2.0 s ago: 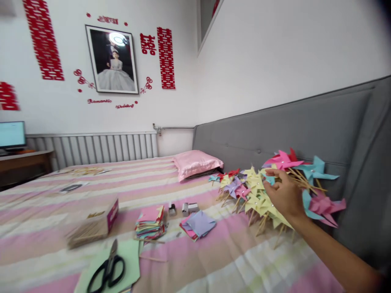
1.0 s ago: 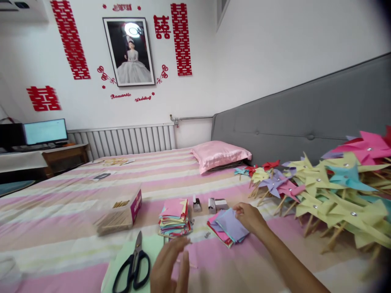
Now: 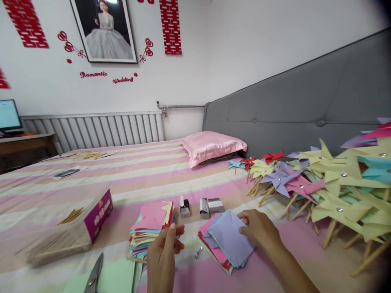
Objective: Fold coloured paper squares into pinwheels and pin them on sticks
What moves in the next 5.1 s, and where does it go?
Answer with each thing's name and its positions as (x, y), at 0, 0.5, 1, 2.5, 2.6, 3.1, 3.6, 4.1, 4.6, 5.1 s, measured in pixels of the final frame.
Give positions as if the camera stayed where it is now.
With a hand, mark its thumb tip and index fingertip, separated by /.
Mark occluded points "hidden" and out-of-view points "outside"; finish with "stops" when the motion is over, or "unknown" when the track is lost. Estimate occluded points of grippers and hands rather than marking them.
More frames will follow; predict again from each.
purple paper square (pinwheel): (231, 236) (226, 236) (226, 238) (198, 240) (198, 241) (188, 235) (197, 247) (199, 250) (202, 250) (202, 248)
left hand: (176, 222)/(183, 229) (175, 222)/(184, 229) (175, 223)/(183, 230) (192, 228)/(193, 230) (192, 230)/(192, 229) (180, 225)/(181, 222) (185, 230)/(192, 240) (193, 235)/(198, 248) (199, 237)/(202, 251) (210, 243)/(210, 245)
right hand: (247, 229)/(238, 221) (240, 242)/(219, 216) (237, 240)/(223, 217) (212, 219)/(209, 211) (212, 218)/(207, 210) (208, 242)/(200, 237) (215, 259)/(211, 258) (211, 253)/(217, 260) (211, 244)/(216, 250) (211, 244)/(218, 251)

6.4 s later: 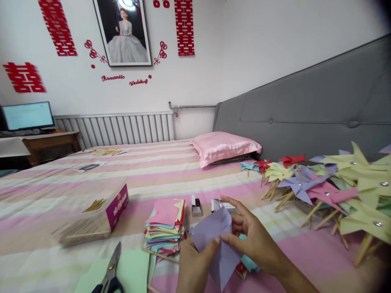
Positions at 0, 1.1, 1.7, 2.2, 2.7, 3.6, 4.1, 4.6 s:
purple paper square (pinwheel): (218, 242) (220, 244) (214, 242) (199, 232) (201, 232) (207, 228) (206, 228) (212, 228)
left hand: (224, 236)/(222, 235) (224, 239)/(222, 234) (214, 235)/(212, 230) (197, 226)/(194, 221) (204, 227)/(202, 220) (211, 227)/(209, 224) (209, 228)/(206, 220) (217, 230)/(215, 229)
right hand: (222, 233)/(222, 198) (224, 227)/(222, 211) (234, 210)/(233, 202) (224, 255)/(212, 243) (216, 249)/(216, 251) (216, 229)/(224, 237) (216, 231)/(222, 226) (218, 226)/(222, 203)

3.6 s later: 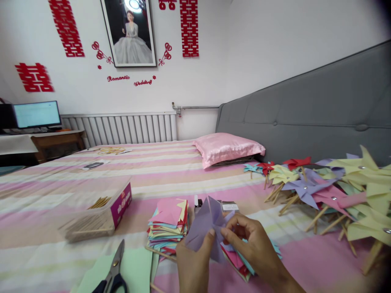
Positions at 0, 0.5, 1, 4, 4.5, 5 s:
left hand: (214, 227)/(213, 225) (212, 228)/(209, 220) (220, 230)/(219, 229) (206, 227)/(206, 233) (208, 228)/(209, 234) (210, 229)/(213, 240)
right hand: (220, 229)/(227, 237) (220, 231)/(226, 226) (222, 226)/(226, 203) unknown

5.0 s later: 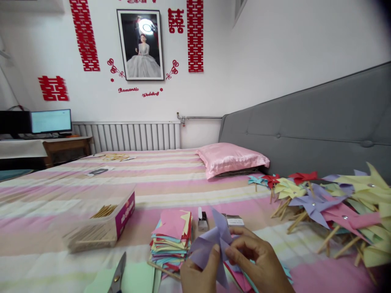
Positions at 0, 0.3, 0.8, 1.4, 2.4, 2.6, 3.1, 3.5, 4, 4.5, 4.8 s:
purple paper square (pinwheel): (216, 243) (217, 242) (218, 242) (224, 248) (238, 282) (237, 276) (230, 266) (215, 251) (209, 247) (215, 243) (218, 243)
left hand: (217, 244)/(220, 257) (220, 245)/(223, 256) (220, 247)/(223, 250) (228, 249)/(230, 256) (233, 282)/(232, 289) (233, 274)/(230, 279) (230, 257)/(227, 267) (213, 245)/(211, 254) (208, 242)/(206, 246) (215, 242)/(214, 251) (218, 244)/(218, 249)
right hand: (227, 248)/(230, 261) (226, 247)/(230, 263) (225, 248)/(231, 264) (230, 248)/(232, 227) (245, 285)/(231, 246) (238, 273)/(230, 238) (238, 256)/(232, 233) (245, 235)/(244, 221) (226, 279)/(213, 270) (222, 263)/(224, 270) (222, 256)/(228, 264)

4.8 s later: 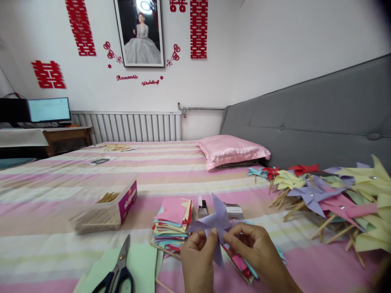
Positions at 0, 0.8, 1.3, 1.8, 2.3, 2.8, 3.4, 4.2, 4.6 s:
purple paper square (pinwheel): (217, 227) (220, 226) (202, 221) (194, 220) (195, 221) stops
left hand: (217, 227)/(218, 233) (224, 229)/(222, 235) (204, 223)/(203, 229) (195, 220)/(193, 224) (197, 222)/(194, 225) (197, 221)/(195, 225) stops
right hand: (221, 239)/(227, 246) (222, 234)/(230, 244) (228, 226)/(229, 226) (226, 257)/(216, 252) (222, 263)/(215, 264) (222, 249)/(219, 258) (221, 247)/(220, 258) (222, 259)/(214, 259) (221, 258)/(214, 262)

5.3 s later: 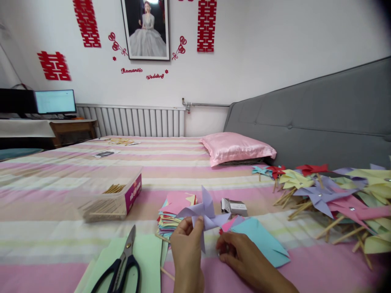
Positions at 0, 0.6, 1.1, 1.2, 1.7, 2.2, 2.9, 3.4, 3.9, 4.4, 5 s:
purple paper square (pinwheel): (204, 215) (206, 215) (205, 216) (206, 215) (210, 217) (226, 220) (228, 220) (228, 220) (228, 219) (228, 219) (230, 222)
silver thumbtack: hidden (218, 253) (218, 259) (222, 251) (241, 214) (229, 228) stops
left hand: (205, 215)/(203, 221) (206, 215)/(205, 221) (206, 215)/(205, 220) (206, 216)/(206, 220) (209, 217)/(209, 223) (224, 225)/(224, 234) (230, 225)/(228, 236) (228, 225)/(227, 238) (230, 226)/(227, 237) (230, 227)/(231, 231) (229, 226)/(231, 232)
right hand: (226, 257)/(218, 253) (225, 256)/(215, 249) (226, 259)/(219, 262) (226, 260)/(219, 265) (240, 215)/(241, 217) (233, 230)/(230, 235) (234, 233)/(230, 234) (232, 231)/(231, 234) (233, 229)/(234, 235) (234, 227)/(235, 235) (231, 228)/(226, 212)

